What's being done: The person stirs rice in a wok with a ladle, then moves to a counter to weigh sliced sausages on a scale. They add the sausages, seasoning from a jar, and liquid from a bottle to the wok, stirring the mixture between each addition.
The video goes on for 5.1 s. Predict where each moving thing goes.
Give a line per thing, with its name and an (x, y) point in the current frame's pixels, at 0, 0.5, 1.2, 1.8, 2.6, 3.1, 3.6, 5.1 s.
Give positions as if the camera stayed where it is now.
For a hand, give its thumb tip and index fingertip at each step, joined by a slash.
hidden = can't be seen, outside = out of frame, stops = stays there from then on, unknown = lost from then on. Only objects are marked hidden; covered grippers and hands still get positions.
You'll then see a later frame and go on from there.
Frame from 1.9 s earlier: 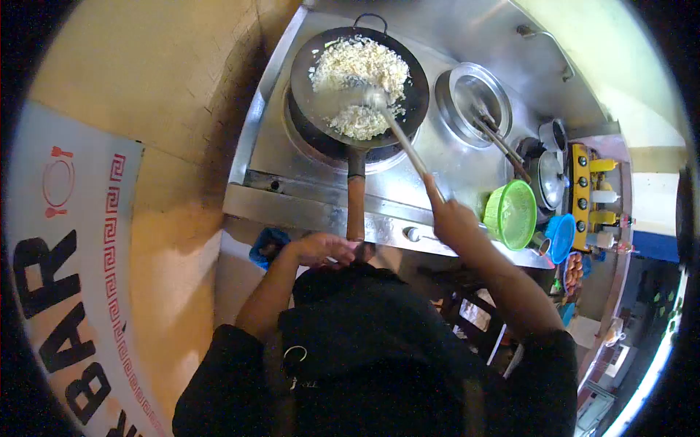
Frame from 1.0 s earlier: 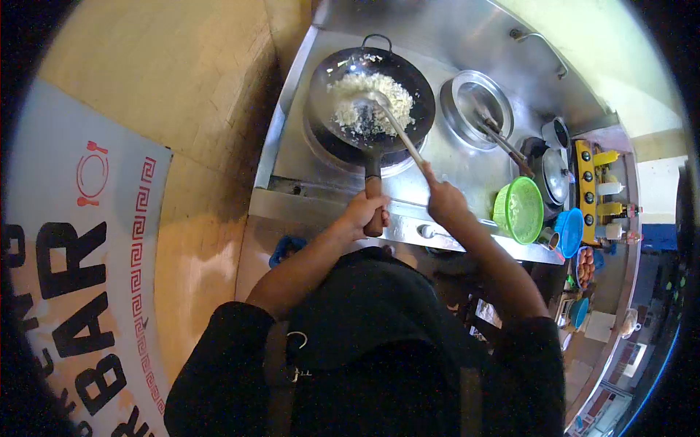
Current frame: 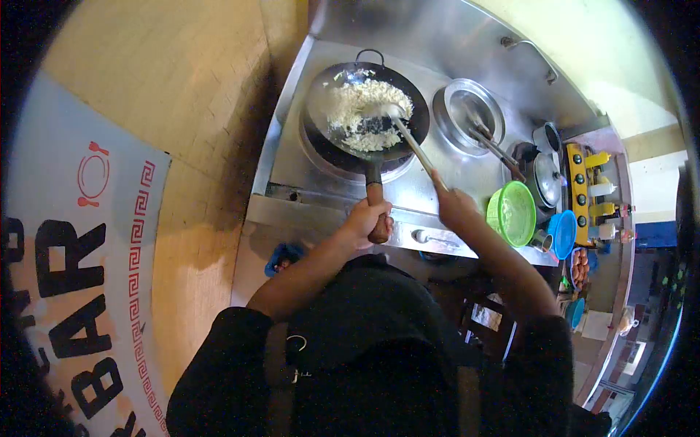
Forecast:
long metal ladle with wooden grip: (412, 143) (414, 132) (438, 141) (417, 129) (383, 137) (410, 123) (398, 122) (410, 140)
left hand: (391, 202)/(387, 203) (393, 203)/(389, 202) (397, 201)/(395, 204) (381, 202)/(376, 199) (380, 203)/(376, 202) (378, 200)/(374, 200) (379, 201)/(375, 201) (422, 185)/(428, 150)
right hand: (446, 201)/(436, 167) (445, 194)/(437, 160) (499, 194)/(481, 165) (432, 164)/(434, 147) (407, 169)/(403, 162) (424, 145)/(421, 139) (416, 141)/(411, 143) (434, 183)/(428, 175)

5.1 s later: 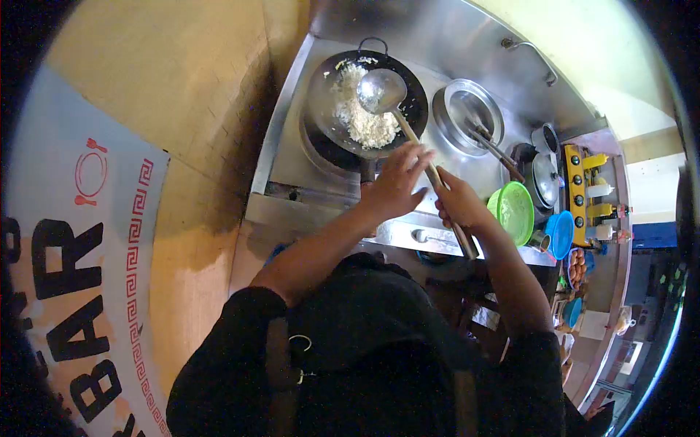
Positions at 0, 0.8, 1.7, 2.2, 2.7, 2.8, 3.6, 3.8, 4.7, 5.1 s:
long metal ladle with wooden grip: (413, 140) (394, 124) (395, 137) (428, 162) (386, 138) (398, 168) (396, 157) (391, 137) (412, 127) (385, 124)
left hand: (425, 185)/(432, 150) (381, 207)/(375, 207) (387, 204)/(382, 206) (394, 205)/(391, 209) (385, 202)/(380, 205) (382, 206)/(379, 211) (389, 208)/(384, 210) (386, 206)/(381, 211) (383, 202)/(380, 205) (376, 193)/(377, 200)
right hand: (437, 184)/(431, 175) (427, 169)/(419, 140) (422, 193)/(417, 163) (459, 206)/(452, 178) (416, 188)/(414, 164) (430, 221)/(427, 193) (430, 205)/(423, 177) (418, 186)/(414, 158) (428, 170)/(426, 143) (411, 175)/(407, 144)

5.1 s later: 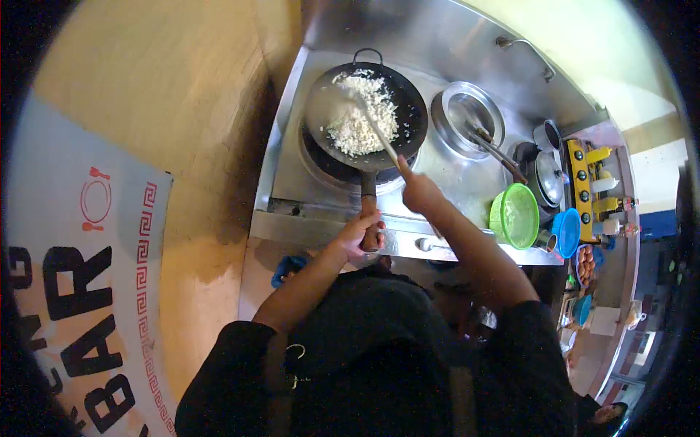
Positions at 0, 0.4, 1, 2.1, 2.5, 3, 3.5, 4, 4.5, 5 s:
black wok with wooden handle: (366, 116) (371, 126) (366, 121) (365, 119) (365, 119) (365, 119) (365, 119) (370, 129) (367, 121) (374, 139)
long metal ladle with wooden grip: (381, 135) (400, 146) (396, 123) (429, 138) (430, 149) (416, 129) (395, 145) (440, 160) (397, 150) (419, 187)
left hand: (376, 206)/(377, 212) (401, 218)/(397, 219) (388, 215)/(387, 217) (338, 250)/(342, 252) (355, 238)/(359, 240) (358, 236)/(364, 238) (363, 239)/(370, 253) (409, 219)/(405, 229) (391, 211)/(388, 217) (400, 234)/(398, 242)
right hand: (410, 186)/(404, 155) (434, 199)/(429, 170) (418, 166)/(413, 137) (457, 185)/(453, 155) (458, 197)/(456, 176) (439, 160)/(436, 142) (429, 185)/(423, 161) (475, 203)/(467, 181) (422, 196)/(420, 172) (469, 241)/(455, 210)

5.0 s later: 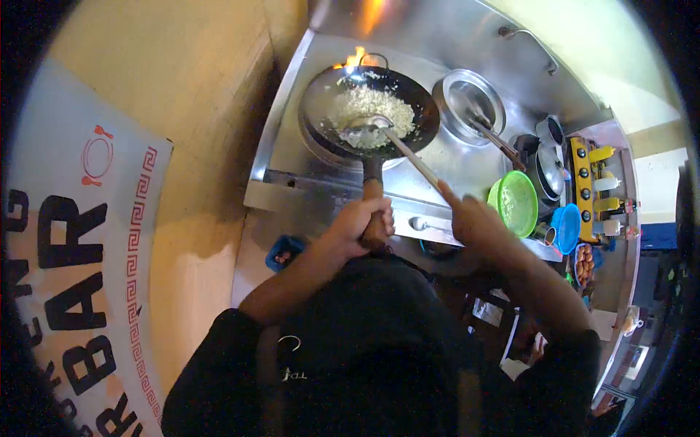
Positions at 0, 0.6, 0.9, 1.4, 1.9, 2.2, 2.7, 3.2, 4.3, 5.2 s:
black wok with wooden handle: (370, 113) (368, 109) (370, 117) (363, 109) (366, 99) (364, 96) (367, 108) (362, 97) stops
long metal ladle with wooden grip: (410, 155) (407, 148) (412, 163) (427, 127) (441, 140) (420, 114) (414, 141) (418, 136) (388, 110) (377, 113)
left hand: (388, 199)/(386, 207) (393, 193)/(391, 199) (380, 214)/(379, 226) (368, 182)/(359, 188) (354, 185)/(360, 184) (358, 180)/(359, 184) (396, 200)/(392, 205) (377, 192)/(374, 193) (371, 185)/(367, 187) (373, 185)/(370, 186)
right hand: (461, 213)/(447, 181) (446, 207)/(439, 173) (466, 229)/(448, 193) (479, 166)/(458, 143) (450, 185)/(445, 169) (421, 151)/(422, 132) (453, 192)/(437, 160) (462, 183)/(450, 156) (400, 140)/(401, 126) (385, 130)/(379, 122)

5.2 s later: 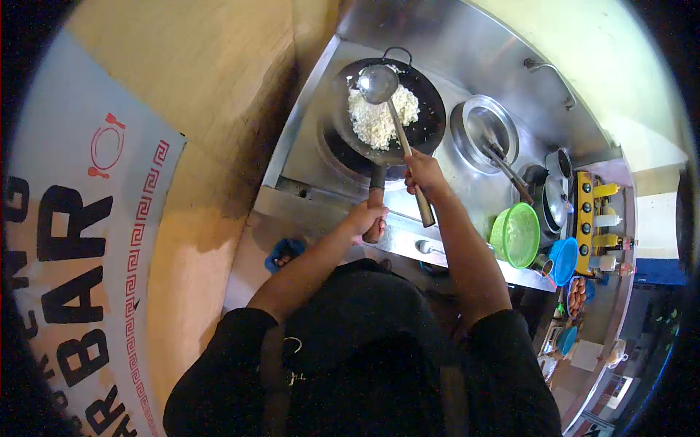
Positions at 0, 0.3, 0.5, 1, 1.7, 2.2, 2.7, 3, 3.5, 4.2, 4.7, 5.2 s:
black wok with wooden handle: (387, 111) (388, 111) (389, 112) (389, 113) (402, 159) (389, 123) (389, 117) (393, 129) (387, 119) (387, 113) (398, 147) (395, 128)
long metal ladle with wooden grip: (401, 137) (396, 137) (404, 134) (424, 162) (445, 210) (439, 192) (416, 161) (424, 177) (434, 162) (417, 145) (439, 198) (457, 164)
left hand: (388, 208)/(385, 207) (388, 210)/(384, 211) (389, 208)/(385, 209) (388, 209)/(384, 212) (409, 250)/(401, 263) (396, 210)/(395, 213) (390, 208)/(389, 208) (407, 223)/(403, 227) (397, 212)/(393, 215) (391, 212)/(388, 209) (398, 238)/(396, 246) (392, 211)/(389, 215)
right hand: (407, 155)/(402, 146) (407, 157)/(398, 150) (408, 158)/(405, 150) (442, 208)/(441, 185) (487, 262)/(472, 227) (476, 256)/(471, 222) (438, 215)/(437, 187) (456, 235)/(450, 200) (462, 215)/(459, 186) (437, 203)/(437, 174) (493, 262)/(479, 222) (505, 220)/(496, 192)

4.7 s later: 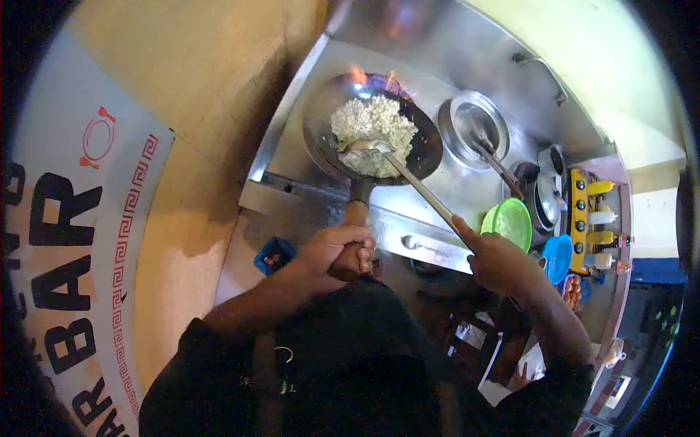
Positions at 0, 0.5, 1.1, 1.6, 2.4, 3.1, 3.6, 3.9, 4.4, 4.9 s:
black wok with wooden handle: (372, 133) (373, 118) (370, 108) (368, 108) (369, 117) (368, 116) (367, 106) stops
long metal ladle with wooden grip: (418, 187) (438, 153) (418, 120) (387, 131) (413, 183) (446, 161) (404, 132) (393, 128) (388, 126) (389, 136)
left hand: (373, 226)/(371, 234) (371, 202)/(367, 206) (363, 206)/(362, 202) (366, 204)/(362, 205) (379, 205)/(375, 210) (377, 205)/(375, 212) (367, 207)/(364, 204) stops
right hand: (476, 253)/(461, 211) (489, 211)/(479, 181) (425, 172)/(432, 149) (412, 182)/(409, 155) (449, 234)/(444, 203) (503, 202)/(484, 172) (423, 171)/(425, 151) (405, 160)/(408, 144) (399, 157)/(398, 146) (403, 157)/(397, 154)

